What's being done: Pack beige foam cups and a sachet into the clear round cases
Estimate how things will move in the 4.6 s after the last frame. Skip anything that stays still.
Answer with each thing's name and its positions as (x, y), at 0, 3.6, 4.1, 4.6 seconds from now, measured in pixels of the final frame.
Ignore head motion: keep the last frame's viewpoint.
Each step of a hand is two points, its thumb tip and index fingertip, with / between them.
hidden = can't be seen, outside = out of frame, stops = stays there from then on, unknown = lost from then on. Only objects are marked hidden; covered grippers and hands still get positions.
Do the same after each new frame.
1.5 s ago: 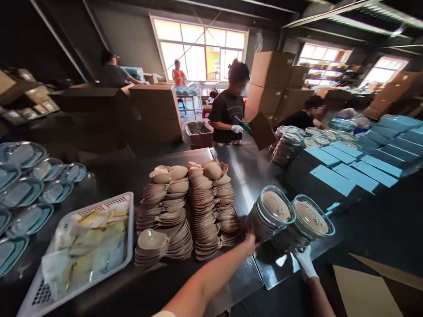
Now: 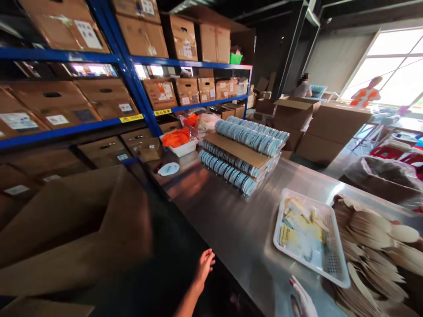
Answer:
long row of clear round cases: (243, 138) (229, 146) (229, 227) (259, 271)

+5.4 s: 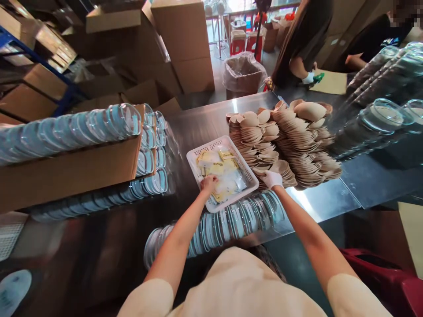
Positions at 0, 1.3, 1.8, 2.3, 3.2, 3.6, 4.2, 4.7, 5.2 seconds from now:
beige foam cups: (263, 173) (283, 185) (286, 189) (302, 223) hidden hidden hidden hidden hidden
beige foam cups: hidden hidden hidden hidden hidden (262, 176) (280, 201) (287, 231) (276, 232)
yellow sachet: hidden (221, 182) (224, 185) (279, 210) hidden hidden hidden hidden hidden
yellow sachet: hidden hidden hidden hidden hidden hidden (248, 205) (272, 234) hidden
left hand: (218, 179)/(217, 181) (225, 183)/(222, 184) (230, 183)/(229, 183) (294, 226)/(276, 202) (265, 219)/(261, 201) (232, 184)/(228, 182) (250, 201)/(255, 203) (276, 230)/(271, 222) unknown
right hand: (259, 176)/(262, 177) (291, 201)/(289, 194) (291, 200)/(288, 193) (309, 231)/(304, 225) (274, 204)/(273, 193) (265, 179)/(262, 173) (298, 205)/(288, 200) (303, 239)/(296, 230) (282, 231)/(278, 217)

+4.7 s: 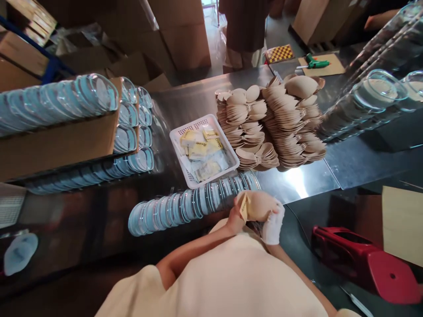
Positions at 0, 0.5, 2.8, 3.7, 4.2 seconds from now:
beige foam cups: (260, 205) (250, 206) (253, 196) (244, 204) (243, 209)
yellow sachet: (244, 207) hidden (210, 167) stops
right hand: (271, 211)/(268, 204) (254, 204)/(256, 194) (257, 202)/(258, 196) (245, 204)/(248, 191) (244, 211)/(251, 197)

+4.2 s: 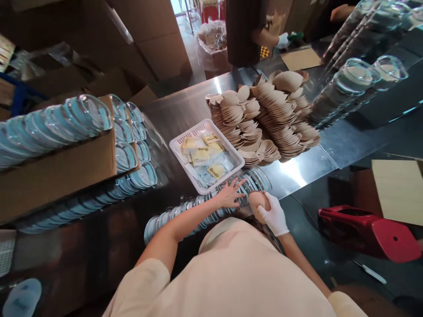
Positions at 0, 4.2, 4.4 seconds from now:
left hand: (238, 204)/(244, 197) (216, 176)/(210, 170) (222, 183)/(222, 178)
right hand: (260, 206)/(263, 192) (187, 151)/(186, 151) (221, 138)/(217, 134)

